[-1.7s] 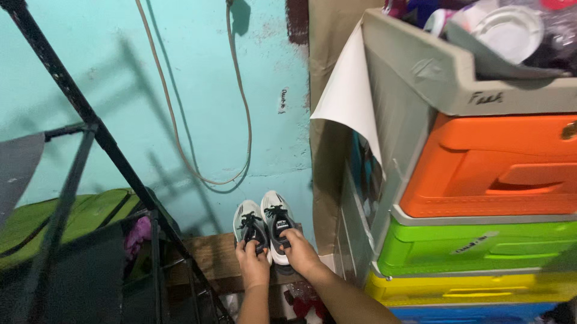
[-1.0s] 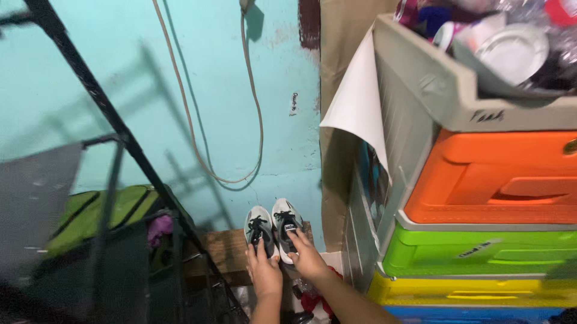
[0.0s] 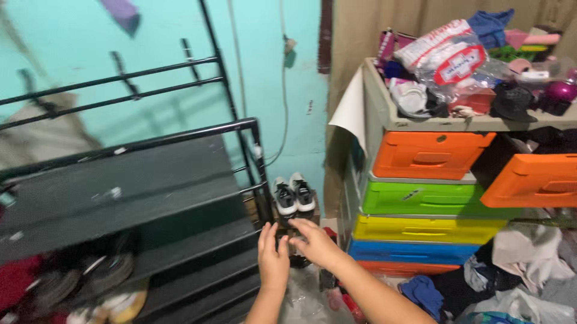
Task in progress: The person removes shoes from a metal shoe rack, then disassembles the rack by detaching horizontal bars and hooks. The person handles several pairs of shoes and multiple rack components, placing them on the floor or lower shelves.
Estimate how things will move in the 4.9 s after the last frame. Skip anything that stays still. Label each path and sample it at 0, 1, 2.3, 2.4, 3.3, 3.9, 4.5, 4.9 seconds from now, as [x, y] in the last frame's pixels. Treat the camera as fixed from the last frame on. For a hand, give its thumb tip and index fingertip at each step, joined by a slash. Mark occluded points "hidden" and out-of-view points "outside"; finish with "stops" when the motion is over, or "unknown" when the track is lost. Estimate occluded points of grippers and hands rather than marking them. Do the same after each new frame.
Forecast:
black sandal with rainbow strap: [52, 288] [34, 288] [81, 299] [101, 299] [241, 296] [315, 273] [311, 224] [301, 192]
black sandal with rainbow strap: [108, 272] [93, 269] [141, 284] [158, 286] [293, 286] [358, 274] [346, 227] [331, 192]
left hand: [284, 237]/[275, 223] [72, 281]/[20, 284] [121, 308]/[101, 312] [136, 314]/[117, 321] [265, 321]/outside [330, 300]/[315, 298] [325, 253]/[312, 249] [317, 220]/[305, 219]
right hand: [293, 242]/[292, 221] [96, 285]/[119, 249] [174, 277]/[174, 264] [192, 282]/[191, 269] [318, 299]/[318, 289] [377, 294]/[381, 282] [361, 248]/[365, 238] [345, 215]/[348, 207]

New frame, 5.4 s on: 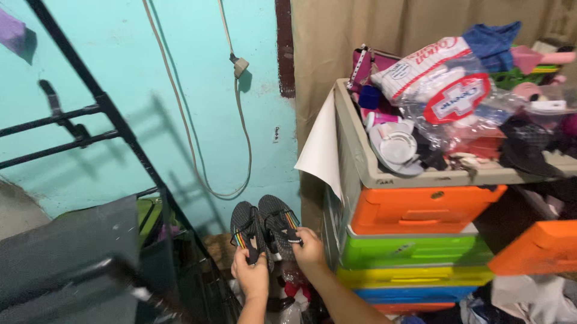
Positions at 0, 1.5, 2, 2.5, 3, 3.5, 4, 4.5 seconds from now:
black sandal with rainbow strap: [247, 232] [247, 229] [220, 236] [222, 239] [220, 238] [246, 236] stops
black sandal with rainbow strap: [280, 225] [269, 224] [242, 228] [239, 230] [234, 231] [234, 245] stops
left hand: [262, 256]/[250, 255] [249, 244]/[242, 241] [225, 257]/[219, 253] [221, 258]/[218, 251] [226, 258]/[211, 246] [238, 254]/[226, 246] [264, 256]/[257, 247] [234, 303]/[232, 282]
right hand: [295, 241]/[298, 232] [271, 236]/[273, 227] [246, 240]/[246, 232] [244, 252]/[243, 243] [248, 256]/[246, 242] [250, 252]/[246, 243] [279, 253]/[270, 249] [249, 304]/[238, 289]

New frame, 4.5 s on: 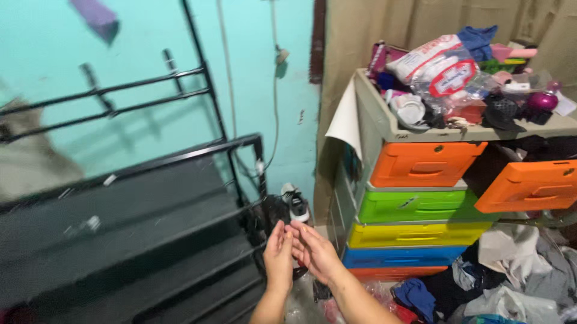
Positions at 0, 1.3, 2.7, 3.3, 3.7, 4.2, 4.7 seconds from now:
white knit sneaker with tan sole: hidden outside outside outside outside [320, 263] [311, 223]
white knit sneaker with tan sole: hidden outside outside outside outside [360, 264] [345, 224]
left hand: [288, 236]/[282, 224] outside outside outside outside [323, 296]/[315, 292] [313, 252]/[306, 249]
right hand: [305, 230]/[292, 223] outside outside outside outside [369, 291]/[370, 283] [353, 247]/[355, 239]

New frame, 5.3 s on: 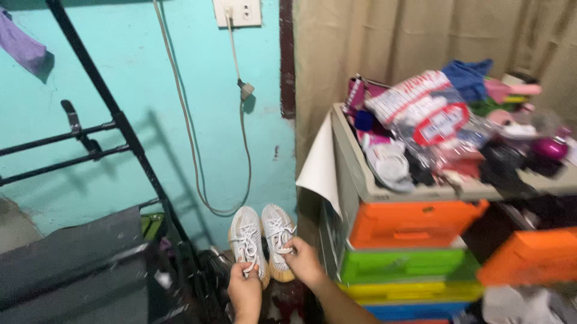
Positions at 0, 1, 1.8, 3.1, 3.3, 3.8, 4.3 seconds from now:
white knit sneaker with tan sole: [248, 245] [242, 257] [235, 245] hidden hidden hidden hidden
white knit sneaker with tan sole: [279, 241] [262, 252] [257, 253] stops
long black metal bar: [63, 281] [63, 281] [63, 281] [63, 281] [63, 281] outside outside
left hand: [255, 264]/[247, 264] [250, 266]/[247, 261] [249, 255]/[242, 244] [158, 266]/[148, 218] [149, 248]/[124, 238] [157, 247]/[120, 251] [147, 270]/[113, 273]
right hand: [285, 255]/[287, 247] [260, 267]/[257, 250] [252, 252]/[245, 240] [185, 234]/[175, 223] [180, 227]/[172, 210] [172, 215]/[168, 213] [168, 216]/[162, 215]

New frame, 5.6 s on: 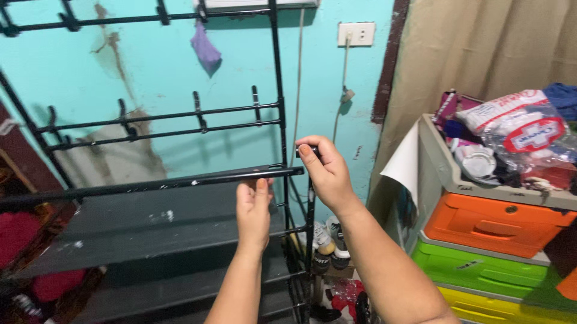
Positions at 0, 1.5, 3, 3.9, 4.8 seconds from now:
long black metal bar: [149, 186] [163, 181] [107, 212] [171, 215] [161, 220]
small black plastic hook: hidden outside outside [65, 237] [81, 238]
left hand: [261, 181]/[264, 176] outside [67, 236]/[92, 218] [87, 253]/[89, 237] [50, 258]/[50, 248]
right hand: [303, 150]/[298, 146] outside outside [62, 244]/[70, 230] [81, 247]/[84, 232]

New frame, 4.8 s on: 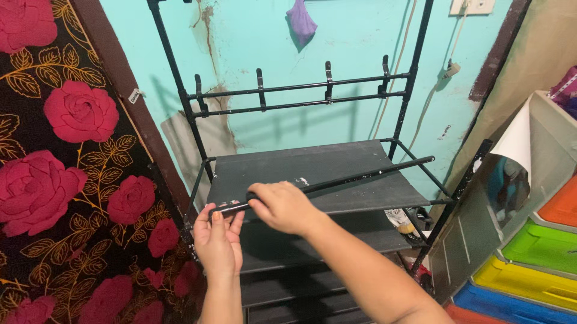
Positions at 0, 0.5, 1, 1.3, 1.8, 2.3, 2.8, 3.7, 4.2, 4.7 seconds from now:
long black metal bar: [325, 184] [318, 181] [312, 176] [319, 171] [332, 169] [332, 176] [324, 180] [302, 180] [301, 180] [297, 183]
small black plastic hook: [252, 196] [254, 195] [248, 190] [237, 184] [243, 187] [217, 203] [221, 202] [260, 189] [266, 191] [257, 199]
left hand: [217, 213]/[213, 204] [231, 212]/[226, 209] [226, 207]/[229, 201] [231, 194]/[235, 191] [234, 192]/[244, 197] [227, 193]/[223, 188] [230, 199]/[225, 190] [264, 191]/[254, 182] [266, 193]/[259, 182] [305, 172]/[299, 160]
right hand: [253, 204]/[252, 191] [252, 201]/[257, 192] [247, 197]/[250, 187] [235, 185]/[242, 178] [245, 190]/[251, 182] [238, 190]/[248, 185] [252, 193]/[252, 188] [272, 190]/[271, 185] [283, 190]/[281, 185] [308, 169]/[305, 165]

